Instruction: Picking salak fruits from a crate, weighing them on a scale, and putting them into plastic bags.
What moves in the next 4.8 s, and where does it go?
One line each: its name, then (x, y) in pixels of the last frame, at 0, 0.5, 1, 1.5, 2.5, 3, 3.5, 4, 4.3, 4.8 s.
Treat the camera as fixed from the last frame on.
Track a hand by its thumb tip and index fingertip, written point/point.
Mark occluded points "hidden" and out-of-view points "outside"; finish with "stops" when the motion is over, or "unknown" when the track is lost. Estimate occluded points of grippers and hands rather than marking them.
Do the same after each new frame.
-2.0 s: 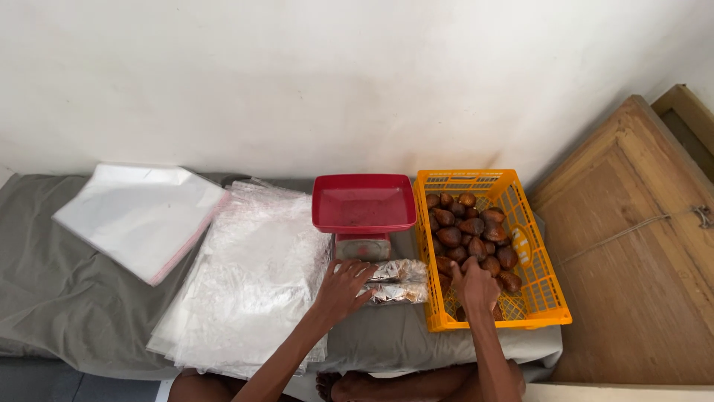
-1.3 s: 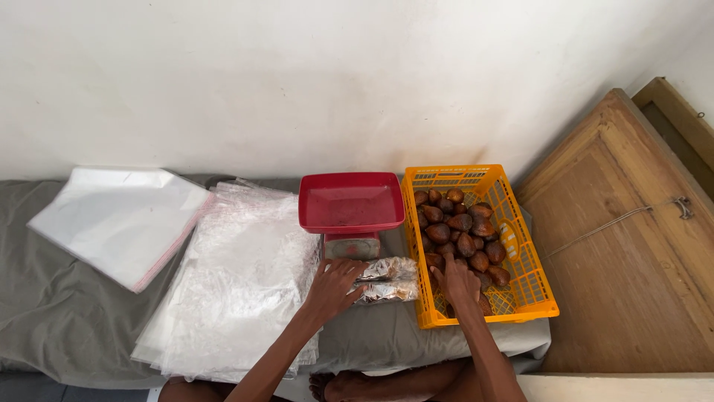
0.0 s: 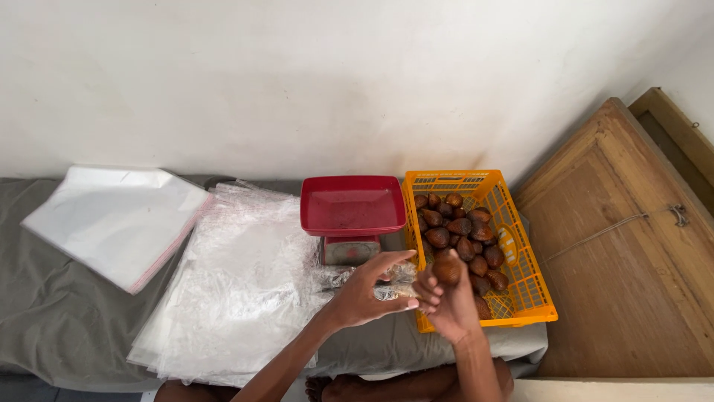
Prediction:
brown salak fruit: (447, 269) (382, 280) (332, 200) stops
brown salak fruit: hidden (435, 286) (435, 286) (435, 286) (435, 286) (433, 285) (435, 273) (463, 256) (418, 266) (398, 264)
left hand: (413, 304)/(415, 252) (380, 297)/(383, 265) (339, 211)/(328, 181) (338, 207)/(327, 195) (345, 197)/(335, 185) (369, 256)/(368, 242) (373, 278)/(370, 266) (379, 278)/(381, 258) (396, 287)/(395, 247) (398, 290)/(393, 249)
right hand: (450, 254)/(434, 287) (417, 277)/(381, 313) (450, 277)/(459, 283) (449, 279)/(458, 284) (446, 280)/(456, 282) (427, 300)/(426, 274) (427, 279)/(442, 264) (487, 249)/(452, 256) (439, 258)/(412, 269) (407, 274)/(392, 263)

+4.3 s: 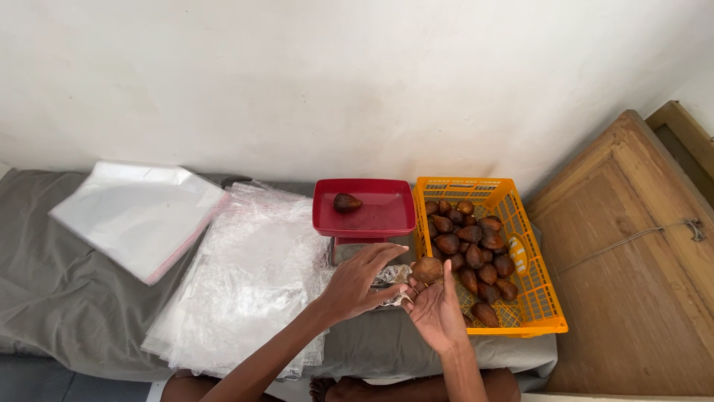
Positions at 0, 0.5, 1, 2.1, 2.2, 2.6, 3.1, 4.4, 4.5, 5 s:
brown salak fruit: (427, 269) (407, 266) (393, 254) (382, 204) stops
brown salak fruit: (461, 319) (461, 319) (461, 319) (461, 319) (461, 319) (461, 319) (461, 319) (461, 261) (457, 258) (443, 252)
left hand: (404, 288)/(405, 249) (406, 291)/(403, 250) (396, 274)/(389, 234) (373, 212)/(384, 194) (374, 211)/(384, 194) (378, 214)/(386, 198) (375, 213)/(380, 200) (384, 218)/(395, 203) (398, 233)/(411, 212) (428, 262)/(433, 238)
right hand: (448, 262)/(421, 272) (416, 277)/(401, 266) (408, 281)/(403, 263) (469, 285)/(471, 288) (468, 285)/(470, 287) (476, 284)/(475, 281) (476, 308)/(478, 298) (459, 276)/(466, 249) (456, 276)/(463, 247) (459, 256)/(430, 258)

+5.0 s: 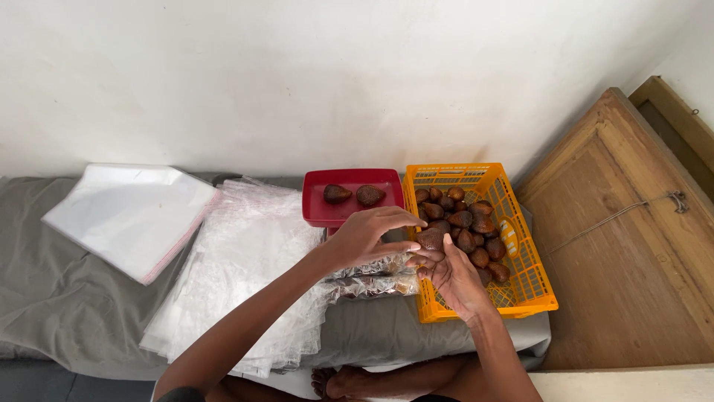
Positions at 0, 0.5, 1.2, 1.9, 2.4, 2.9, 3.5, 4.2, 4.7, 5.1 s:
brown salak fruit: (432, 238) (413, 223) (338, 173) (349, 201) (355, 209) stops
clear plastic bag: hidden hidden hidden hidden hidden hidden (247, 278) (246, 277) (201, 271) (176, 301)
left hand: (415, 248)/(420, 223) (405, 233)/(407, 206) (350, 180)/(349, 161) (348, 215)/(343, 203) (355, 220)/(355, 203) (297, 160)/(302, 144) (281, 270)/(257, 251) (267, 265)/(234, 244) (205, 271)/(179, 244) (143, 329)/(133, 290)
right hand: (448, 241)/(419, 244) (428, 234)/(418, 221) (393, 256)/(401, 227) (459, 272)/(469, 254) (462, 273)/(471, 259) (460, 273)/(469, 260) (460, 274)/(472, 263) (462, 274)/(473, 263) (454, 259)/(460, 246) (350, 245)/(358, 213)

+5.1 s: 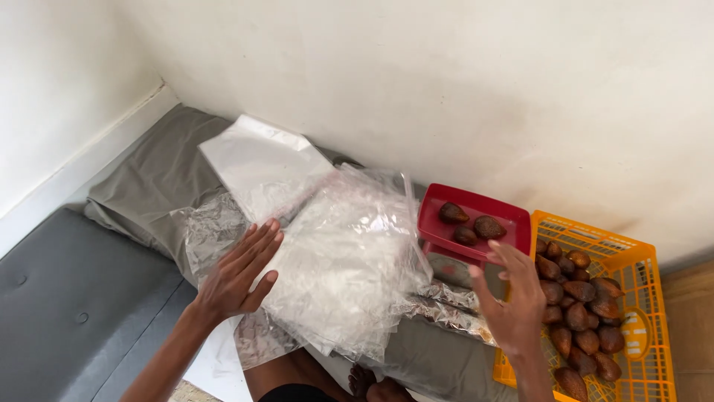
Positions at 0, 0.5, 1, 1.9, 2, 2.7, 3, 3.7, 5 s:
clear plastic bag: (303, 259) (310, 280) (345, 252) (347, 269) (348, 272) (359, 283) (363, 286) (362, 285) (357, 291)
left hand: (276, 272)/(281, 237) (285, 304)/(311, 279) (264, 229)/(311, 210) (335, 324)/(344, 287) (330, 325)/(331, 297) (311, 308)/(311, 292) (309, 303)/(307, 289) (291, 307)/(293, 291) (308, 255)/(317, 261)
right hand: (474, 272)/(493, 243) (412, 271)/(401, 250) (431, 295)/(429, 268) (415, 295)/(419, 280) (413, 303)/(417, 284) (424, 312)/(424, 301) (428, 311)/(434, 299) (433, 313)/(442, 305) (413, 273)/(405, 272)

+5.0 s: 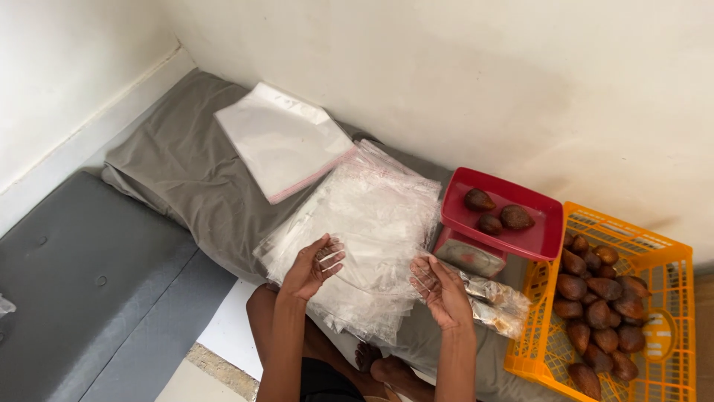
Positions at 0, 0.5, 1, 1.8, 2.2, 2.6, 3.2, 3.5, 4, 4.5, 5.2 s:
clear plastic bag: (374, 274) (373, 271) (374, 262) (377, 268) (381, 265) (377, 266) (367, 283) (362, 284) (362, 280) (366, 284) (359, 283)
left hand: (326, 235)/(335, 241) (308, 240)/(307, 251) (333, 261)/(313, 259) (332, 255)/(321, 240) (333, 251)/(332, 239) (324, 252)/(333, 244) (309, 261)/(304, 268) (300, 260)/(290, 272) (295, 251)/(288, 265) (313, 261)/(294, 278) (309, 262)/(295, 285)
right hand: (433, 260)/(424, 258) (435, 268)/(433, 278) (422, 270)/(440, 271) (443, 263)/(446, 257) (438, 260)/(442, 250) (433, 268)/(431, 261) (423, 292)/(414, 287) (430, 304)/(424, 293) (432, 278)/(423, 276) (407, 296)/(423, 253) (390, 295)/(395, 272)

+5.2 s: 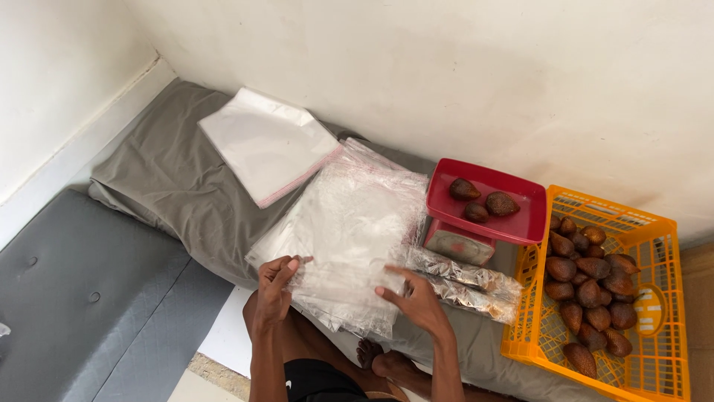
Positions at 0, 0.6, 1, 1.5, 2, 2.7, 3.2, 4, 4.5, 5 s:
clear plastic bag: (348, 279) (357, 268) (354, 262) (356, 264) (356, 259) (361, 263) (369, 284) (359, 281) (358, 272) (349, 269)
left hand: (297, 263)/(284, 286) (311, 266)/(316, 250) (315, 267)/(291, 225) (298, 253)/(277, 231) (307, 254)/(296, 241) (307, 252)/(315, 258) (308, 267)/(300, 278) (307, 264)/(281, 284) (298, 265)/(279, 260) (307, 274)/(287, 233)
right hand: (379, 289)/(384, 267) (394, 270)/(420, 229) (402, 270)/(426, 228) (418, 268)/(431, 252) (402, 257)/(411, 246) (416, 265)/(415, 263) (435, 292)/(432, 289) (408, 275)/(419, 269) (414, 275)/(424, 239) (393, 291)/(416, 239)

